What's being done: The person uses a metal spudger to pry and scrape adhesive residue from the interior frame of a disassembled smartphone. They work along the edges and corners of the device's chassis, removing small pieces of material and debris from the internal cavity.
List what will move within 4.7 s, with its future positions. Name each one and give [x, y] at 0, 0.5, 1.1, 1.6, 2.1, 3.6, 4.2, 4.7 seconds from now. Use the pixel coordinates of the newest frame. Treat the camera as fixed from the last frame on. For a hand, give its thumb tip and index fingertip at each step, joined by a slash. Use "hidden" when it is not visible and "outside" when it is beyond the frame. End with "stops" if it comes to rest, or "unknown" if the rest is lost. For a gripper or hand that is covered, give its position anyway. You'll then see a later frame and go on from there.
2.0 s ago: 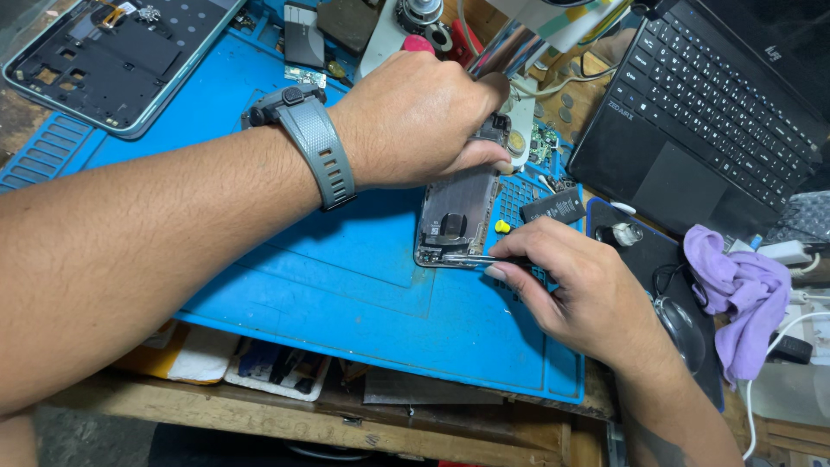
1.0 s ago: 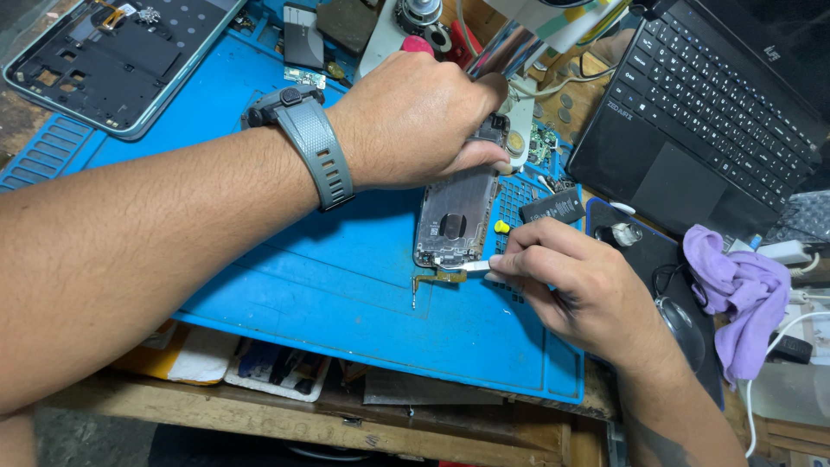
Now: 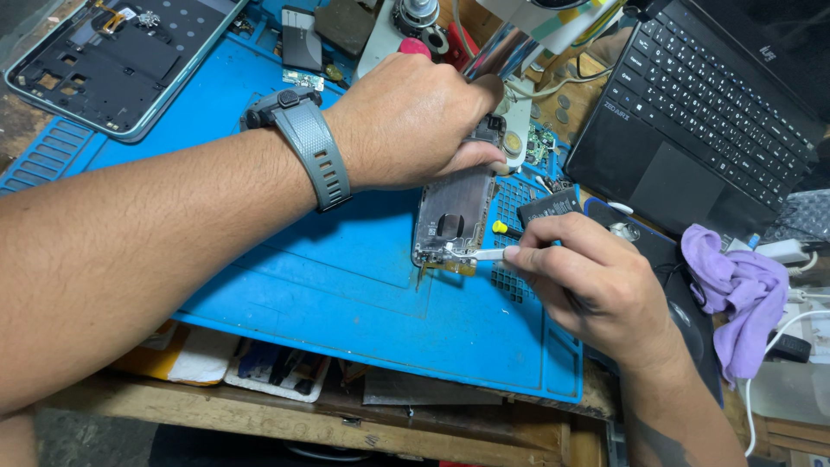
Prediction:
silver phone chassis: [454, 201] [459, 199] [425, 181] [429, 182] [432, 183] [419, 219] [394, 250] [423, 299]
metal tweezers: [490, 254] [565, 208] [561, 198] [525, 205] [531, 225] [497, 230] [498, 214] [511, 213]
small flex cable: [453, 263] [533, 211] [507, 193] [488, 208] [483, 220] [477, 230] [477, 230] hidden
left hand: [499, 164]/[465, 114] [497, 154]/[493, 62] [470, 113]/[438, 80] [478, 110]/[442, 74] [485, 113]/[445, 83] [480, 157]/[444, 135] [476, 217]/[446, 186] [478, 303]/[498, 229]
right hand: [520, 268]/[514, 256] [578, 219]/[595, 214] [574, 212]/[585, 203] [538, 217]/[543, 205] [519, 235]/[529, 207] [528, 261]/[494, 226] [538, 258]/[510, 219] [534, 256]/[508, 217]

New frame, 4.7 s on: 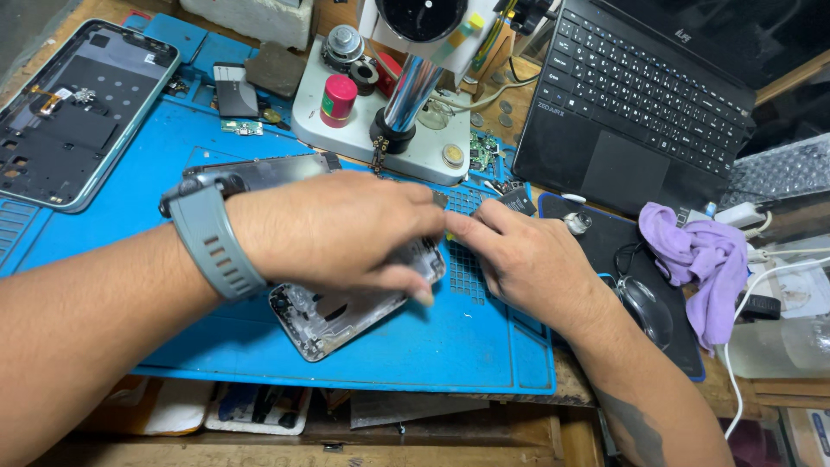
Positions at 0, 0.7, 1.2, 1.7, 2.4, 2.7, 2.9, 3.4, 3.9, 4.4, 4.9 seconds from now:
silver phone chassis: [353, 309] [378, 338] [368, 314] [368, 314] [378, 308] [399, 327] stops
metal tweezers: [448, 217] [463, 214] [457, 211] [440, 236] [428, 250] [419, 253] [414, 259] [390, 278] [387, 288] [393, 288] [381, 303]
left hand: [420, 305]/[433, 233] [424, 351]/[433, 292] [397, 234]/[401, 208] [404, 171]/[387, 132] [317, 362]/[295, 272] [338, 369]/[325, 284] [345, 375]/[328, 284] [343, 365]/[302, 282] [344, 364]/[298, 284] [343, 367]/[302, 281] [344, 367]/[319, 281]
right hand: [480, 253]/[446, 220] [467, 230]/[470, 205] [466, 223]/[464, 205] [458, 247]/[454, 228] [449, 261]/[439, 240] [444, 265]/[432, 242] [442, 270]/[426, 247] [420, 289]/[407, 265] [416, 297]/[406, 280] [428, 297]/[411, 282] [406, 308]/[397, 291]

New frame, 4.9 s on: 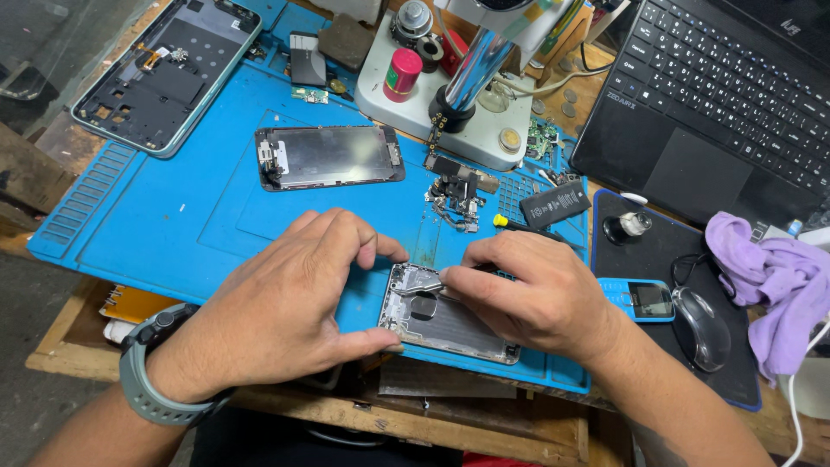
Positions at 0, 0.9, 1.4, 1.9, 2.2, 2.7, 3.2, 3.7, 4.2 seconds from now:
metal tweezers: [433, 287] [435, 287] [433, 288] [433, 288] [433, 289] [433, 290] [445, 294] [440, 289] [442, 302]
left hand: [389, 344]/[375, 257] [389, 345]/[377, 261] [390, 346]/[374, 263] [388, 347]/[373, 265] [389, 347]/[369, 268] [388, 348]/[367, 270] [380, 346]/[369, 269] [381, 326]/[384, 258] [383, 327]/[395, 246]

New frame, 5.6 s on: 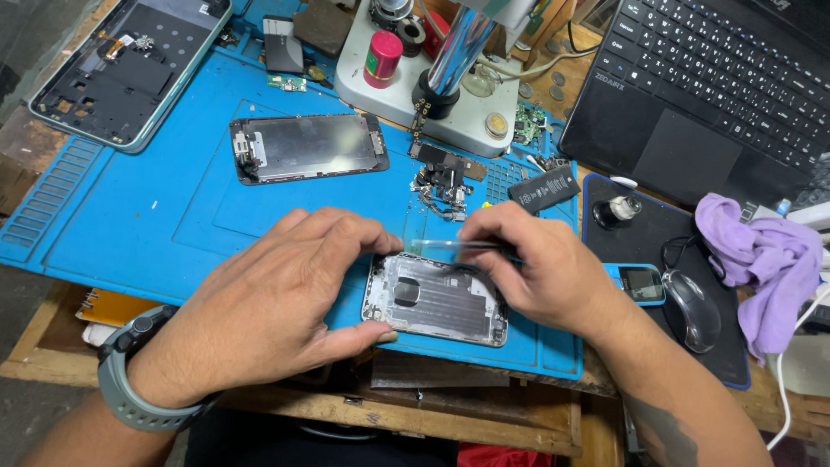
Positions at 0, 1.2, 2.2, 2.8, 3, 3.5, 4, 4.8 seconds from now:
silver phone chassis: [434, 300] [426, 295] [425, 295] [424, 292] [424, 290] stops
metal tweezers: [456, 245] [499, 254] [509, 233] [497, 202] [500, 203] [469, 254] [480, 240] [451, 244]
left hand: [385, 335]/[381, 244] [385, 344]/[376, 247] [385, 334]/[377, 249] [387, 337]/[380, 235] [389, 332]/[377, 242] [393, 335]/[376, 248] [388, 336]/[371, 244] [395, 331]/[363, 244]
right hand: [474, 259]/[469, 235] [515, 257]/[523, 241] [529, 241]/[534, 231] [509, 215]/[524, 196] [516, 212]/[529, 193] [489, 257]/[495, 240] [494, 245]/[504, 228] [488, 250]/[476, 231]

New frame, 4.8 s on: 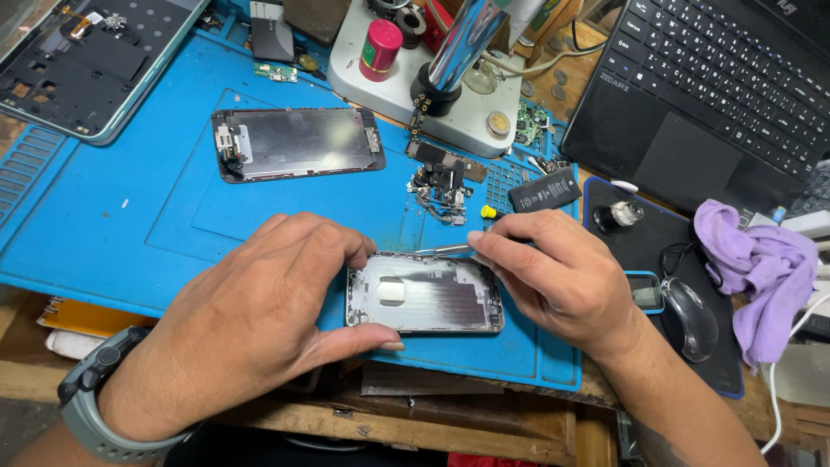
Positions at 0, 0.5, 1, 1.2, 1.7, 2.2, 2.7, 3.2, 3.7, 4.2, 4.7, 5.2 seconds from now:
metal tweezers: [450, 249] [436, 244] [438, 246] [439, 246] [437, 247] [439, 247] [440, 247] [438, 245] [460, 231] [445, 254] stops
right hand: [488, 256]/[477, 237] [466, 259]/[459, 235] [467, 258]/[460, 237] [469, 259]/[460, 237] [466, 259]/[458, 237] [469, 257]/[460, 236] [469, 258]/[459, 236] [470, 258]/[458, 237] [487, 240]/[489, 223] [478, 262]/[470, 243] [476, 263]/[466, 246] [471, 260]/[468, 242]

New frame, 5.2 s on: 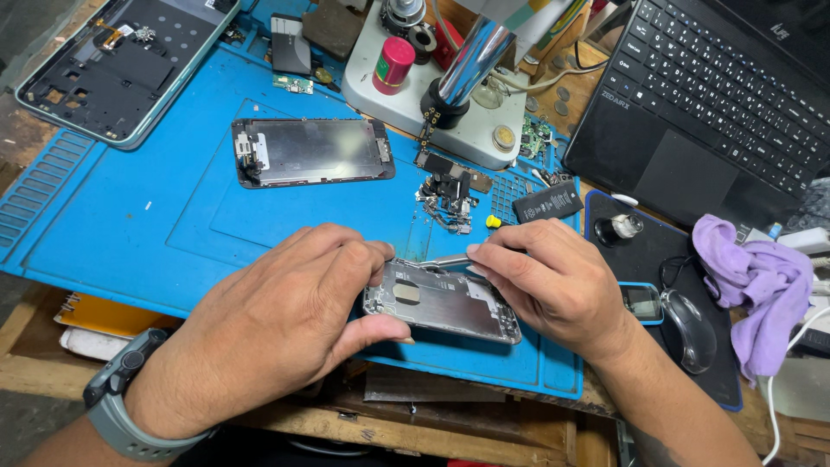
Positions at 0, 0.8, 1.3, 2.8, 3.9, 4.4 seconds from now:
metal tweezers: [451, 261] [450, 259] [446, 262] [453, 283] [494, 220] [497, 207]
left hand: [405, 341]/[377, 258] [401, 344]/[377, 259] [401, 351]/[376, 257] [384, 314]/[376, 286] [390, 352]/[383, 262] [381, 358]/[383, 267]
right hand: [478, 269]/[476, 251] [475, 266]/[474, 247] [471, 269]/[474, 249] [491, 300]/[477, 277] [508, 229]/[521, 222] [512, 221]/[526, 214]

